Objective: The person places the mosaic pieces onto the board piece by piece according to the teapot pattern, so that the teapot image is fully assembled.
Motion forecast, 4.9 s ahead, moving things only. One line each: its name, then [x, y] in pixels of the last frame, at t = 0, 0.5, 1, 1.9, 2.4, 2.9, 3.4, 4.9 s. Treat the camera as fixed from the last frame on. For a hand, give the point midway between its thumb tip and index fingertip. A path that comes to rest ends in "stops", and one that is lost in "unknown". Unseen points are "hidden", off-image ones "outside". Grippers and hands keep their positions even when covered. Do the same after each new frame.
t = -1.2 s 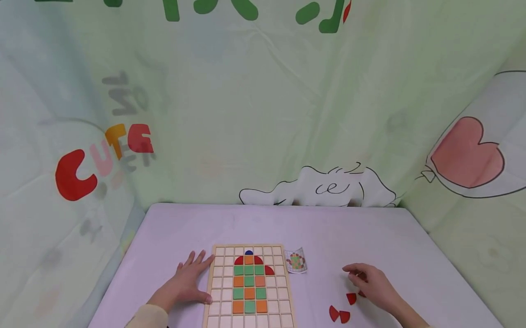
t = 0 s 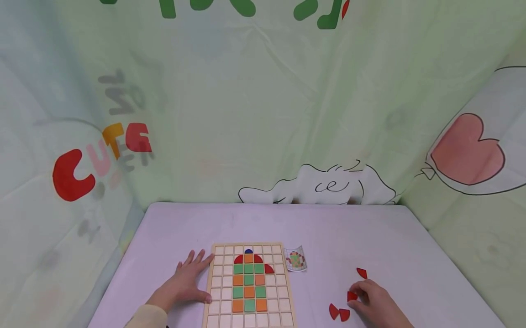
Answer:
red quarter-circle mosaic piece: [352, 296] [351, 296] [350, 296] [313, 280] [288, 278] [282, 280] stops
right hand: [359, 299] [356, 298] [360, 298] [323, 281] [300, 279] [293, 281] [290, 281] [312, 286]

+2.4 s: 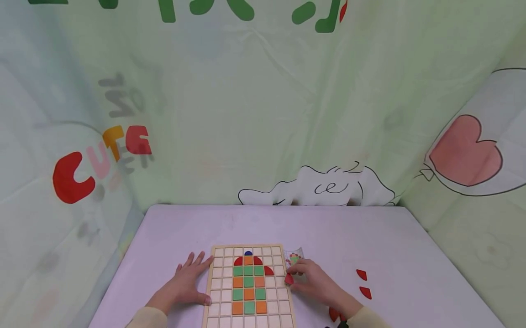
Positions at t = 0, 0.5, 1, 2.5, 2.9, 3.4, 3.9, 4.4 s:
right hand: [300, 280] [293, 283] [290, 282] [312, 288] [341, 301] [352, 315] stops

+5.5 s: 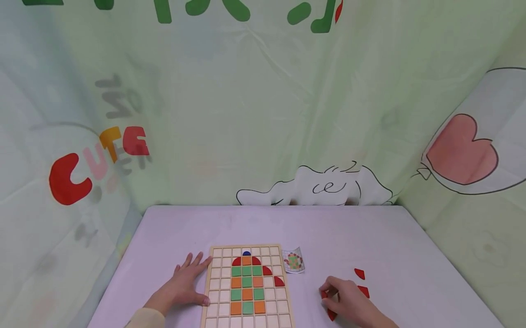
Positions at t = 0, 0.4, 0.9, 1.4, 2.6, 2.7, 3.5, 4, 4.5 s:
red quarter-circle mosaic piece: [324, 294] [320, 295] [306, 296] [284, 296] [281, 294] stops
right hand: [331, 297] [326, 297] [312, 298] [292, 298] [295, 292] [296, 292] [293, 286] [293, 287] [309, 291]

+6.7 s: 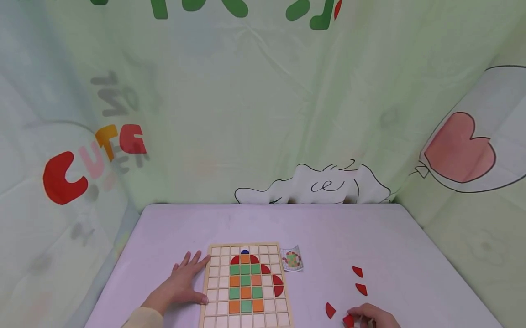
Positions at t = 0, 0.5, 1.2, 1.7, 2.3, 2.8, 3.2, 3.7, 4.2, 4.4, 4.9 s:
red quarter-circle mosaic piece: [348, 321] [312, 308] [277, 305] [271, 304] stops
right hand: [357, 319] [320, 308] [286, 306] [279, 305] [282, 302] [280, 303] [282, 301] [316, 289] [336, 300] [336, 306] [336, 309]

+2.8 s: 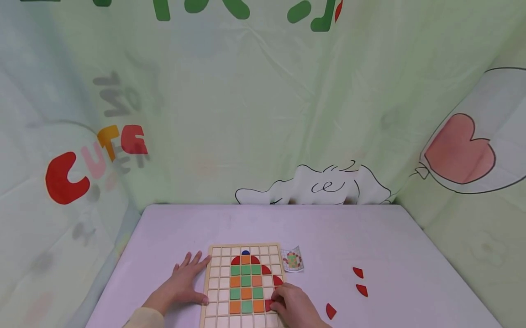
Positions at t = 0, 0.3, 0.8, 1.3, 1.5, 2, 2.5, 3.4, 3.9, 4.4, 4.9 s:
red quarter-circle mosaic piece: [330, 311] [330, 311] [330, 311] [330, 311] [330, 310] [331, 311] [327, 307] [278, 291] [249, 286] [227, 283] [215, 280]
right hand: [281, 303] [283, 301] [316, 289] [336, 300] [336, 307] [337, 309] [333, 306] [284, 292] [256, 288] [235, 284] [224, 282]

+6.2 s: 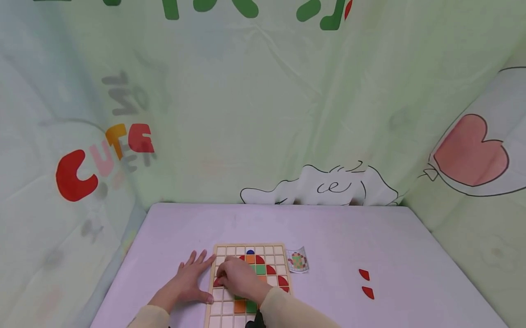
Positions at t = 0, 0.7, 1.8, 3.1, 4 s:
right hand: [231, 280] [234, 278] [313, 262] [372, 275] [372, 274]

